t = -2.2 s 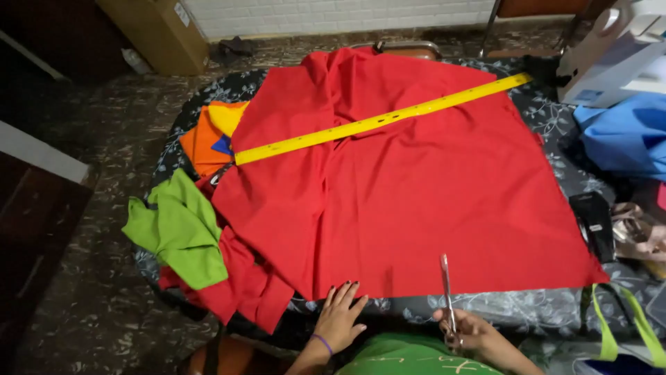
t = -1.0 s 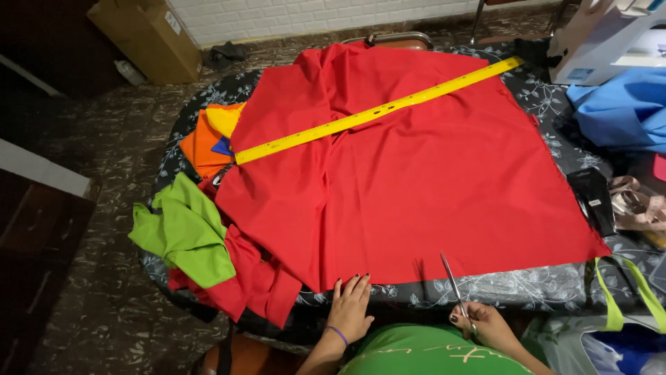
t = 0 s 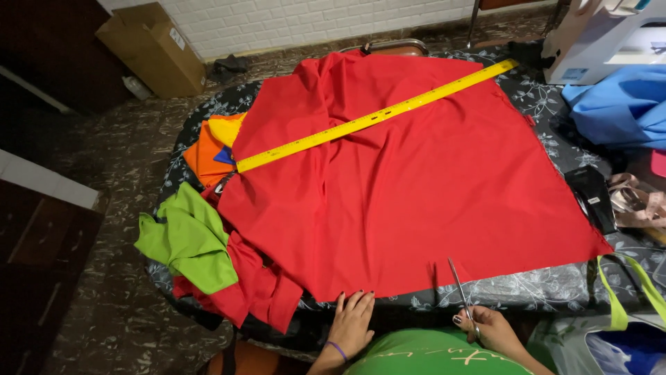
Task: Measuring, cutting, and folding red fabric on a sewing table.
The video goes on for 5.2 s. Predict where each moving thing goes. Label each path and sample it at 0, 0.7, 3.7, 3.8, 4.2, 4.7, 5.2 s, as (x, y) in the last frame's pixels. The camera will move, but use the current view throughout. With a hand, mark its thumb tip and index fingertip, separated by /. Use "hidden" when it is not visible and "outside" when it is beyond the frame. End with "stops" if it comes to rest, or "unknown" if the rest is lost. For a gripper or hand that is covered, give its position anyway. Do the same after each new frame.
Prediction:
large red fabric: (398, 187) (402, 192) (391, 147) (391, 147) (388, 153) (390, 156) (398, 150)
silver scissors: (464, 302) (466, 302) hidden hidden (579, 187) stops
long yellow ruler: (378, 116) (378, 116) (327, 130) (301, 137) (253, 170) stops
left hand: (372, 333)/(373, 298) (380, 323)/(382, 323) (267, 178)/(259, 169) (254, 199)/(235, 188) (247, 240)/(232, 243) (261, 219)/(237, 204) (358, 139)/(359, 129)

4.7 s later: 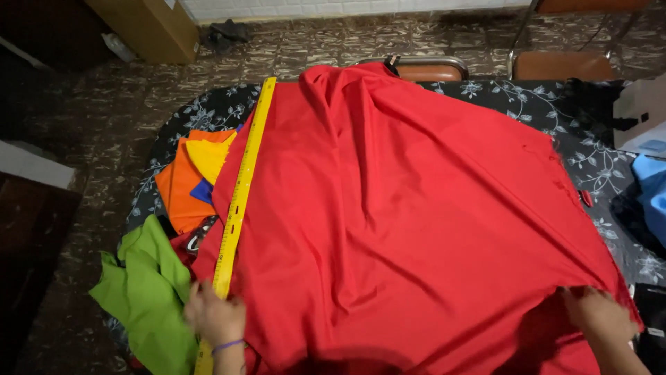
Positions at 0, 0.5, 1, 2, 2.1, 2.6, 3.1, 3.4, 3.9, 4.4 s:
large red fabric: (401, 240) (411, 222) (415, 214) (403, 253) (407, 254) (421, 259) (423, 261) (412, 262) (445, 365) (419, 346)
left hand: (232, 300)/(204, 280) (362, 188)/(366, 175) (352, 195)/(354, 176) (368, 268)/(365, 257) (368, 269)/(365, 262) (356, 270)/(353, 267) (309, 282)/(306, 279) (291, 291)/(285, 284) outside outside
right hand: (561, 284)/(583, 290) (528, 212)/(537, 201) (543, 211)/(555, 197) (578, 272)/(582, 263) (581, 267)/(586, 261) (622, 272)/(622, 266) outside outside outside outside

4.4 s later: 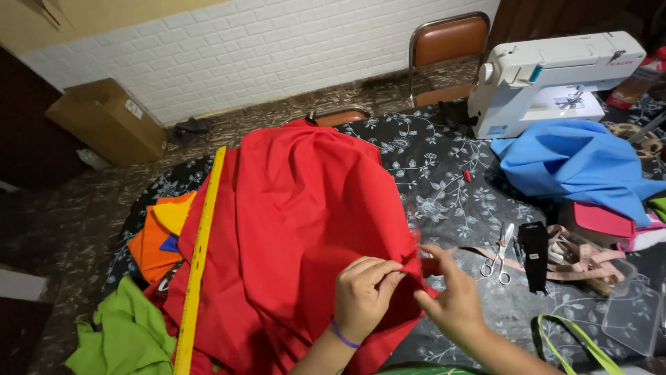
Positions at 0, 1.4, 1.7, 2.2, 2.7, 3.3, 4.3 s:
large red fabric: (302, 240) (268, 235) (275, 237) (320, 253) (332, 269) (317, 266) (320, 272)
left hand: (401, 269)/(401, 268) (209, 343)/(202, 342) (201, 324)/(199, 317) (217, 333)/(210, 320) (204, 349)/(191, 334) (300, 333)/(289, 322) (323, 312)/(316, 292)
right hand: (421, 293)/(424, 248) (335, 269)/(326, 266) (344, 236)/(342, 231) (446, 263)/(440, 255) (456, 267)/(462, 260) (452, 272)/(450, 274) (553, 374)/(518, 358)

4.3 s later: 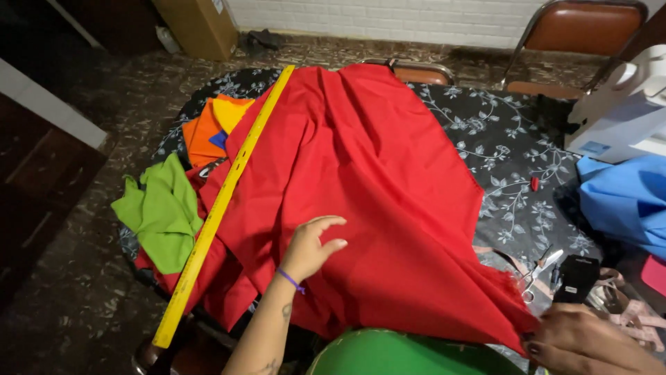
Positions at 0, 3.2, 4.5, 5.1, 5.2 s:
large red fabric: (359, 203) (367, 180) (391, 188) (395, 181) (394, 181)
left hand: (345, 241)/(345, 222) (290, 190)/(291, 188) (497, 362)/(501, 331) (490, 326)/(493, 323) (489, 320)/(491, 318)

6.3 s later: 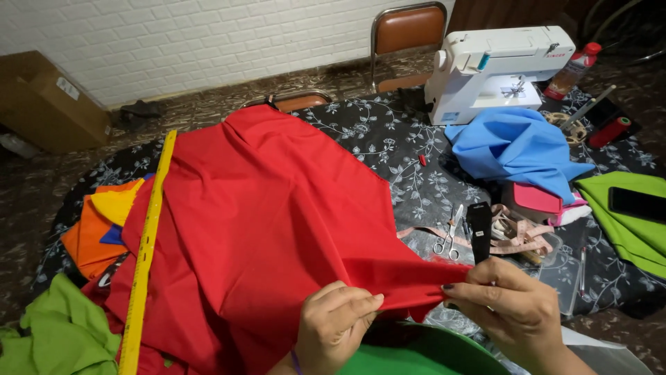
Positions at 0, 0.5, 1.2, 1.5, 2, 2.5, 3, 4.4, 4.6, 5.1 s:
large red fabric: (276, 234) (269, 243) (265, 246) (270, 237) (276, 209) (295, 238) (280, 245) (267, 249) stops
left hand: (380, 300)/(381, 300) (403, 307)/(402, 293) (391, 284)/(396, 277) (361, 264)/(365, 255) (328, 236)/(333, 229) (311, 224)/(314, 216) (206, 219)/(208, 208) (121, 282)/(123, 277) (120, 285)/(125, 283) (107, 288)/(106, 282)
right hand: (455, 301)/(448, 287) (427, 304)/(420, 298) (414, 279)/(409, 262) (402, 252)/(402, 241) (386, 259)/(401, 256) (393, 258)/(397, 259) (391, 259)/(402, 259) (374, 276)/(372, 274) (372, 276)/(370, 274) (371, 272)/(371, 268)

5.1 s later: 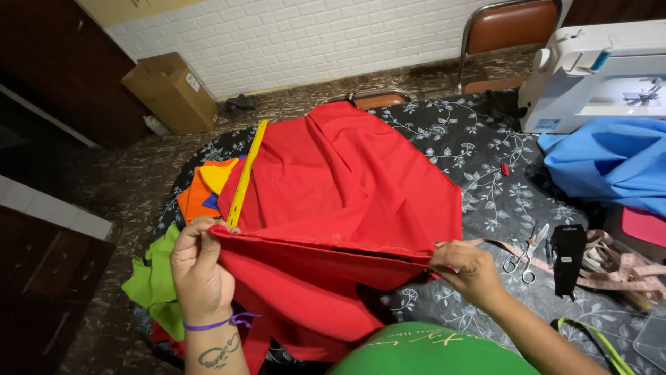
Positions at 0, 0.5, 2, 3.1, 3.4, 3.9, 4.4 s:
left hand: (212, 232)/(212, 228) (206, 231)/(204, 225) (212, 235)/(209, 230) (233, 255)/(234, 250) (231, 262)/(233, 257) (253, 272)/(259, 270) (252, 267)/(253, 264)
right hand: (429, 271)/(429, 266) (434, 270)/(431, 263) (443, 256)/(444, 259) (444, 288)/(438, 283) (421, 308)/(417, 307) (425, 310)/(421, 310) (432, 311)/(428, 309)

